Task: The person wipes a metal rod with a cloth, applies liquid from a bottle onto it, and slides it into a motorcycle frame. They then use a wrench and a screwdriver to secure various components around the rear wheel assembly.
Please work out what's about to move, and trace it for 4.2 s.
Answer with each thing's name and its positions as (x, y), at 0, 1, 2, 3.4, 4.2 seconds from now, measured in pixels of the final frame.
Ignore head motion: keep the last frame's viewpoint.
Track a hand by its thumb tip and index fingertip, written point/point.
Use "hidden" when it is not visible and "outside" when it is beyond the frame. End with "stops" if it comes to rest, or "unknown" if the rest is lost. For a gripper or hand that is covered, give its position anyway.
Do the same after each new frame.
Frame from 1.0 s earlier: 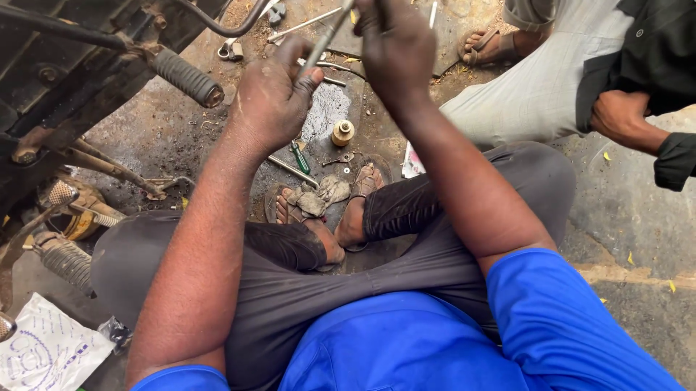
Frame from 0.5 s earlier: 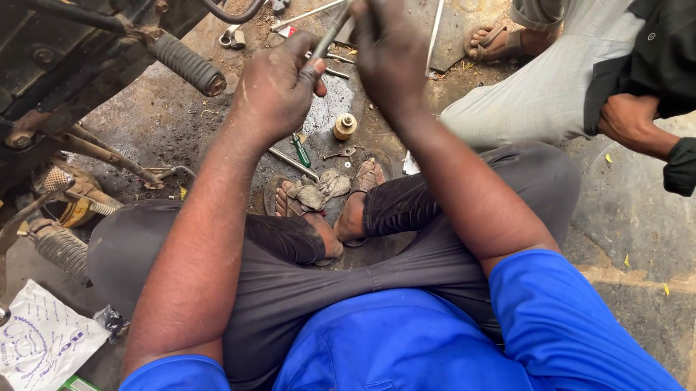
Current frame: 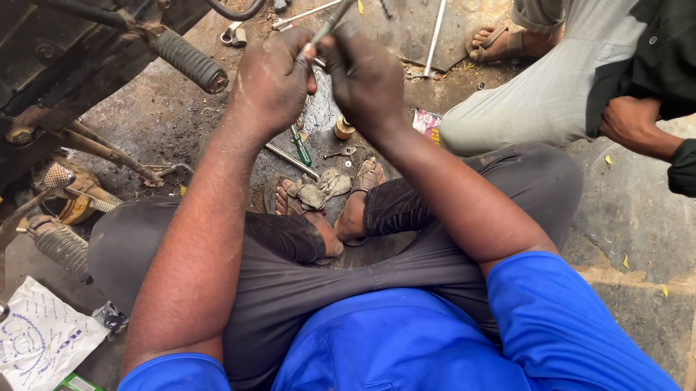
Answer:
long metal rod: (329, 26) (334, 31) (321, 24) (334, 46) (379, 52)
left hand: (312, 46)/(317, 59) (308, 43)/(319, 64) (302, 34)/(314, 42) (324, 58)/(330, 58) (339, 87)/(336, 108)
right hand: (337, 27)/(341, 24) (359, 0)/(361, 6) (334, 22)/(337, 19) (334, 19)/(330, 19) outside

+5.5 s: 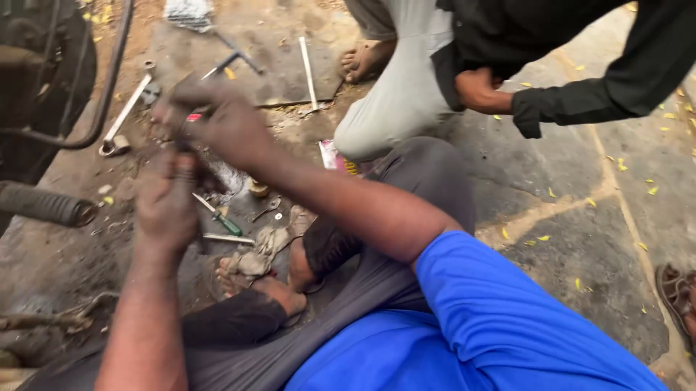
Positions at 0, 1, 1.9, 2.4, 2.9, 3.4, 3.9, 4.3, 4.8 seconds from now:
long metal rod: (184, 157) (221, 110) (76, 174) (96, 126) (161, 164) (179, 183) (177, 165) (185, 153) (192, 164)
small beige plastic bottle: (259, 188) (259, 188) (259, 188) (259, 188) (244, 159) (226, 123) (202, 74) (178, 106) (177, 112)
left hand: (186, 155)/(203, 164) (234, 159)/(240, 181) outside/(41, 141) (125, 135)/(144, 143) (168, 173)/(174, 177) (185, 174)/(189, 173) (188, 156)/(174, 150) (191, 149)/(187, 149) (191, 144)/(181, 141)
right hand: (160, 120)/(159, 113) (215, 45)/(204, 68) (148, 199)/(151, 221) (162, 169)/(172, 186) (246, 193)/(245, 183) (270, 180)/(277, 176) (203, 86)/(201, 72) (178, 142)/(173, 84) (176, 147)/(169, 90)

